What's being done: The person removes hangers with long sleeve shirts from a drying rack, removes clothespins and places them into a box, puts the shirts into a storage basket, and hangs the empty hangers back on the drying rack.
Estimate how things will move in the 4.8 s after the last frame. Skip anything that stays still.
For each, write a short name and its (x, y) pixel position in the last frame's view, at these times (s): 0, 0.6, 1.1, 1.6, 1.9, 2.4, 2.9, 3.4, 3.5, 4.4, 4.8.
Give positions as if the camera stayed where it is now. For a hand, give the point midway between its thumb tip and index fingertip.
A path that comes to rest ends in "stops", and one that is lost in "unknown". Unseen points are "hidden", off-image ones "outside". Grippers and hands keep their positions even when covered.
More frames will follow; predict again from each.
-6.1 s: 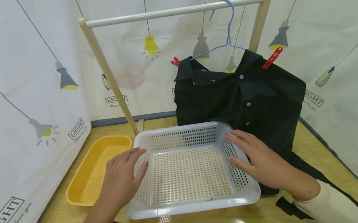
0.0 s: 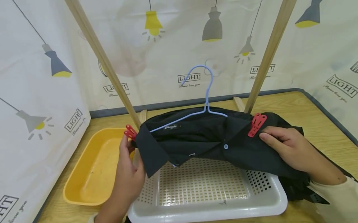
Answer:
black long sleeve shirt: (227, 141) (225, 144) (223, 144) (222, 150) (221, 151) stops
blue wire hanger: (206, 111) (219, 119) (216, 119) (209, 126) (208, 129) (207, 132) stops
red clothespin: (130, 133) (137, 136) (134, 143) (131, 156) (130, 162) (129, 174) (129, 164) (130, 157) (131, 160) (128, 166) (128, 166)
red clothespin: (257, 125) (259, 129) (253, 129) (246, 134) (243, 136) (242, 139) (241, 137) stops
left hand: (140, 140) (142, 145) (140, 147) (141, 150) (141, 152) (141, 165) (135, 154) (134, 147) (133, 146) (124, 156) (124, 156)
right hand: (258, 139) (251, 137) (246, 136) (241, 145) (239, 146) (239, 149) (238, 146) stops

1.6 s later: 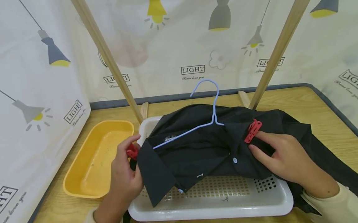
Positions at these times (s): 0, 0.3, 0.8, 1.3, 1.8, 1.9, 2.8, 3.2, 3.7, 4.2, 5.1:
red clothespin: (132, 152) (131, 158) (130, 171) (130, 160) (131, 152) (132, 156) (129, 161) (129, 161) (129, 162) (127, 161) (124, 159)
left hand: (142, 145) (142, 148) (142, 161) (136, 150) (135, 142) (134, 141) (125, 151) (125, 152) (127, 153) (122, 151) (115, 151)

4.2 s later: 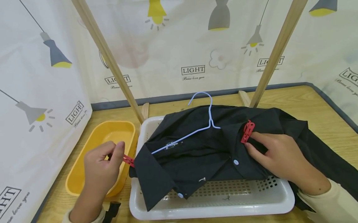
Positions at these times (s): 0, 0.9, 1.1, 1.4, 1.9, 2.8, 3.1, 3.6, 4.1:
red clothespin: (128, 160) (125, 159) (122, 158) (118, 153) (114, 145) (109, 166) (111, 167) (114, 173) (116, 176)
left hand: (123, 150) (117, 151) (113, 150) (109, 149) (114, 141) (119, 168) (118, 170) (119, 173) (127, 152)

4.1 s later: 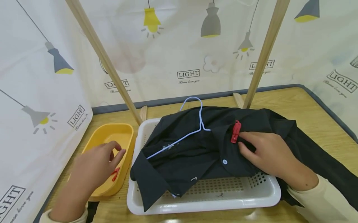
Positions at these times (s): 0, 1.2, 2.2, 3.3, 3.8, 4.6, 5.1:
left hand: (125, 152) (210, 144) (229, 132) (236, 125) (234, 127) (231, 128) (230, 128)
right hand: (236, 139) (244, 139) stops

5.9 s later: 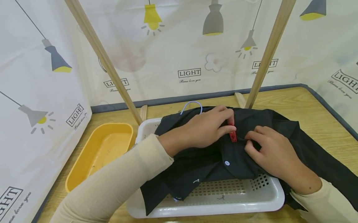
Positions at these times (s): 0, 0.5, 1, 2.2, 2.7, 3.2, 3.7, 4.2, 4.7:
red clothespin: (233, 133) (229, 123) (206, 122) (178, 116) (139, 135) (109, 150) (113, 162) (116, 162) (119, 163)
left hand: (231, 128) (225, 118) (202, 118) (172, 111) (139, 132) (110, 147) (119, 158) (124, 161) (121, 158)

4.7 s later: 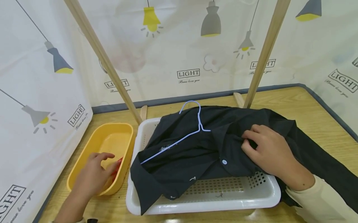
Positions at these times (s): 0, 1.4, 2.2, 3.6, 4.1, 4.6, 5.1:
blue wire hanger: (200, 129) (200, 129) (200, 130) (204, 123) (206, 120) (210, 116) (205, 118)
left hand: (121, 157) (156, 150) (149, 158) (145, 157) (147, 154) (146, 150) (145, 151)

